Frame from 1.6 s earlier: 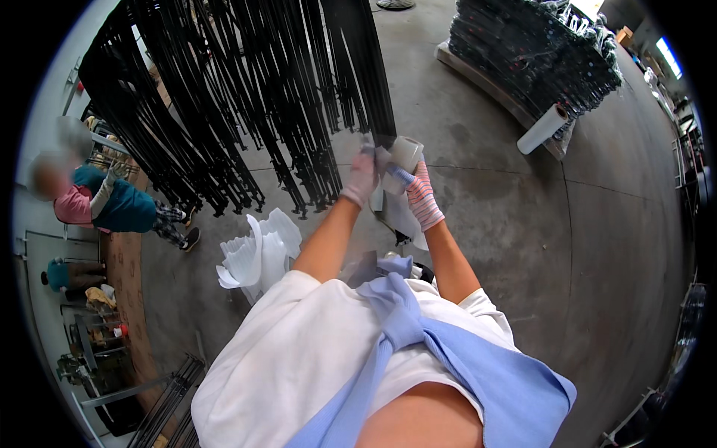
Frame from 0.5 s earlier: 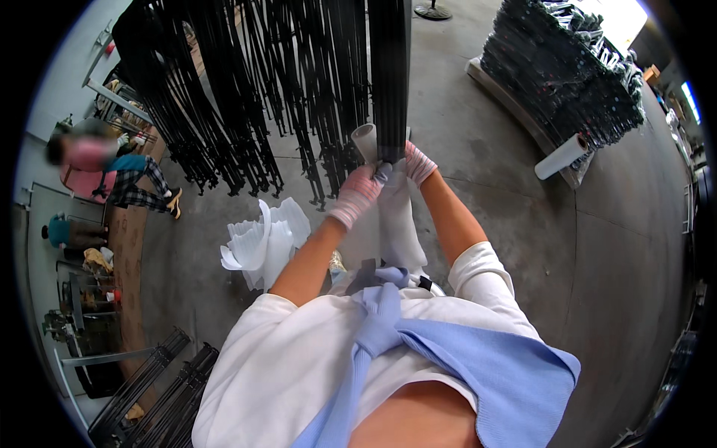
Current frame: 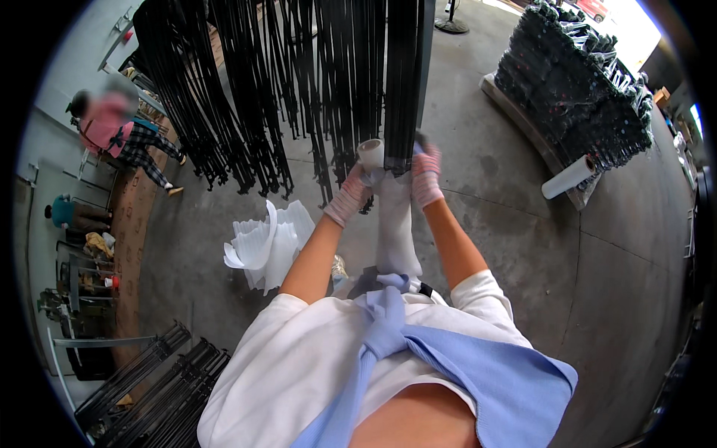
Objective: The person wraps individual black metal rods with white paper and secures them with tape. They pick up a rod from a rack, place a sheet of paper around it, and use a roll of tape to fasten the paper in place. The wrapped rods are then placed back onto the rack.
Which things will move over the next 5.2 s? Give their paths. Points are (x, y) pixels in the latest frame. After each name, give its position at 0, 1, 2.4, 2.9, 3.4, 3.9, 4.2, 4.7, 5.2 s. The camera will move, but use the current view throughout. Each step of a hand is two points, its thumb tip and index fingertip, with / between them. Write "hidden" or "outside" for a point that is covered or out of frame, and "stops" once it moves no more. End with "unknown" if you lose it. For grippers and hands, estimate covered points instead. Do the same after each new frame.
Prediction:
small roll of clear wrapping tape: (372, 157) (386, 188) (450, 180) (455, 165) (416, 160) (375, 155) (377, 152) (356, 160) (394, 162)
bundle of black metal rods with white wrapped end: (401, 95) (398, 69) (428, 76) (419, 88) (418, 59) (411, 24) (416, 15) (413, 5) (428, 12)
left hand: (375, 166)/(382, 158) (391, 212)/(381, 176) (440, 145)/(438, 143) (432, 152)/(433, 146) (384, 175)/(388, 142) (378, 167)/(384, 146) (387, 160)/(389, 148) (376, 174)/(372, 154) (397, 177)/(394, 163)
right hand: (405, 143)/(403, 135) (400, 155)/(396, 153) (437, 178)/(450, 165) (450, 156)/(452, 151) (407, 152)/(393, 144) (408, 160)/(395, 160) (406, 153)/(394, 150) (386, 158)/(386, 151) (408, 155)/(404, 151)

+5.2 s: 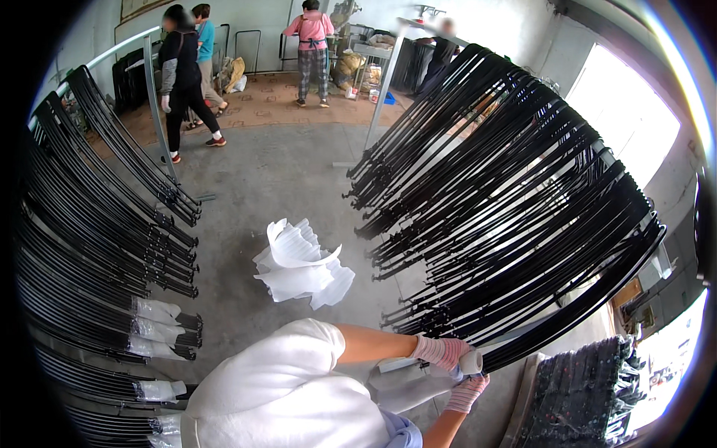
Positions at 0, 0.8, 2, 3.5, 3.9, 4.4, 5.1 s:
small roll of clear wrapping tape: (469, 362) (419, 371) (368, 344) (306, 312) (270, 314) (278, 291) (285, 244)
bundle of black metal rods with white wrapped end: (583, 310) (576, 298) (529, 326) (554, 289) stops
left hand: (461, 371)/(468, 361) (418, 388)/(433, 377) (369, 352)/(380, 346) (309, 294)/(309, 300) (269, 296)/(270, 301) (276, 273)/(281, 275) (272, 241)/(280, 237)
right hand: (479, 367)/(478, 362) (484, 353)/(481, 353) (471, 352)/(474, 344) (406, 328)/(404, 305) (356, 290)/(356, 265) (324, 230)/(339, 206) (291, 245)/(284, 243)

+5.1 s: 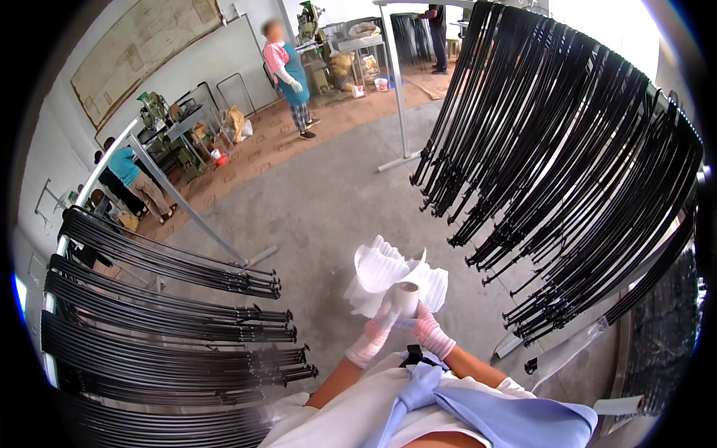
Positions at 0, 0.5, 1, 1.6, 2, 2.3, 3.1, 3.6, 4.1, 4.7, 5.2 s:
small roll of clear wrapping tape: (403, 300) (437, 285) (454, 272) (462, 276) (459, 279) (460, 274) (459, 288) (453, 289) (465, 284) (464, 287) (416, 282)
left hand: (394, 306)/(396, 294) (394, 297)/(407, 288) (433, 297)/(438, 285) (448, 294)/(452, 285) (441, 312)/(449, 296) (444, 317)/(448, 303) (445, 318)/(450, 307) (440, 318)/(443, 308) (394, 320)/(388, 324) (340, 334)/(343, 346) (366, 313)/(371, 316)
right hand: (410, 298)/(399, 295) (450, 287)/(424, 285) (471, 267)/(438, 275) (477, 269)/(450, 277) (471, 272)/(447, 279) (477, 274)/(452, 276) (472, 278)/(446, 292) (468, 278)/(444, 291) (476, 280)/(456, 278) (474, 275)/(457, 279) (417, 289)/(417, 289)

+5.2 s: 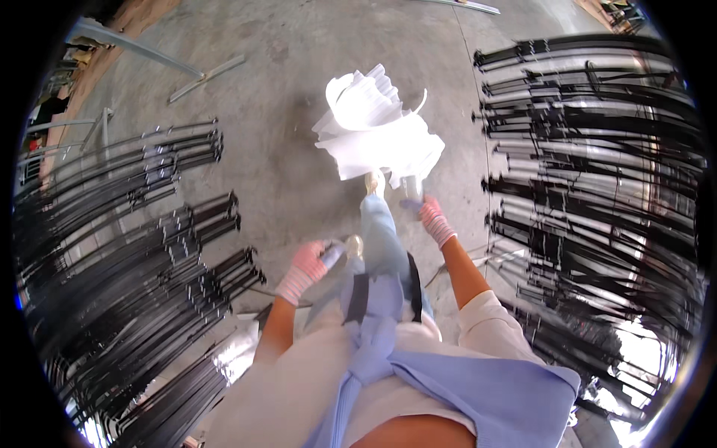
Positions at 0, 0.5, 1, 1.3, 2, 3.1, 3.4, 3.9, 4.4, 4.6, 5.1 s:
small roll of clear wrapping tape: (412, 190) (378, 142) (372, 132) (412, 148) (459, 371) hidden hidden hidden hidden hidden hidden
white foam paper sheet: (353, 112) (349, 103) (347, 101) (360, 109) (481, 317) (538, 406) (537, 403) (510, 360) (494, 339) (536, 366) (575, 353)
left hand: (336, 251)/(340, 252) (352, 235)/(348, 238) (348, 232)/(349, 233) (342, 173)/(328, 165) (434, 339)/(441, 328) (547, 393)/(547, 384) (545, 389)/(545, 380) (517, 352)/(518, 343) (557, 358)/(561, 357) (600, 379)/(610, 383) (613, 375)/(616, 375)
right hand: (409, 205)/(409, 199) (381, 147)/(385, 140) (370, 137)/(372, 139) (421, 149)/(402, 150) (436, 390)/(467, 357) unknown

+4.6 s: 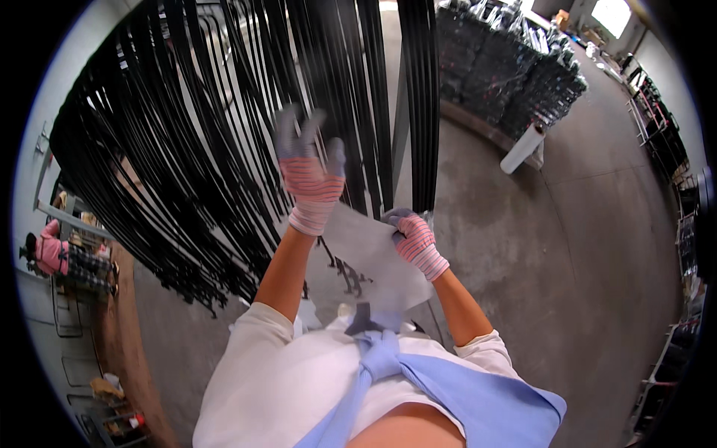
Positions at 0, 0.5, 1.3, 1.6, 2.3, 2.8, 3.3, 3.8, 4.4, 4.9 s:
bundle of black metal rods with white wrapped end: (422, 106) (422, 106) (422, 106) (422, 106) (422, 106) (422, 106) (422, 106) (424, 59) outside outside
white foam paper sheet: (364, 258) (329, 206) (254, 196) (252, 217) (356, 272) (371, 289) (382, 299) (424, 189) (406, 91) (395, 77)
bunch of bare black metal rods: (370, 112) (370, 112) (370, 112) (370, 112) (369, 91) (371, 109) (366, 100) (360, 75) (353, 105) (359, 101)
large group of black metal rods: (323, 101) (296, 53) (215, 89) (215, 97) (255, 82) stops
left hand: (334, 138)/(322, 114) (351, 82)/(353, 69) (259, 17)/(250, 8) (259, 41)/(256, 24) (388, 153)/(394, 143) (368, 157)/(379, 152) (363, 179)/(382, 176) (358, 192)/(372, 186) (351, 208)/(353, 195) (375, 208)/(374, 208)
right hand: (394, 230)/(385, 220) (351, 174)/(346, 156) (259, 176)/(249, 169) (284, 199)/(279, 199) (387, 275)/(387, 272) (398, 288)/(395, 283) (405, 286)/(403, 283) (454, 143)/(449, 132) (413, 31)/(406, 15) (410, 40)/(411, 20)

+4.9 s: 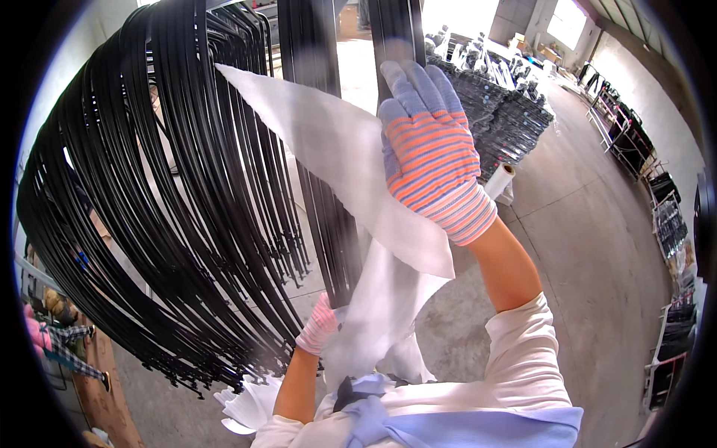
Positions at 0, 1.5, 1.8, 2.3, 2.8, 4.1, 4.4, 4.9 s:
bundle of black metal rods with white wrapped end: (400, 62) (394, 274) stops
white foam paper sheet: (375, 202) (441, 409) (440, 426) (397, 392) (392, 384) (336, 437) (368, 430) (376, 408)
bunch of bare black metal rods: (327, 196) (344, 272) (347, 265) (346, 243) (352, 276) stops
left hand: (355, 309)/(353, 307) (345, 292)/(358, 290) (341, 292)/(353, 294) (339, 304)/(350, 301) (331, 320)/(338, 307) (302, 425)/(303, 413) (335, 368)/(341, 359) (345, 397)/(347, 380)
right hand: (393, 146)/(394, 116) (485, 403)/(478, 403) (488, 413)/(480, 413) (409, 378)/(410, 380) (406, 367)/(404, 367) (331, 416)/(328, 408) (371, 408)/(362, 402) (395, 395)/(380, 395)

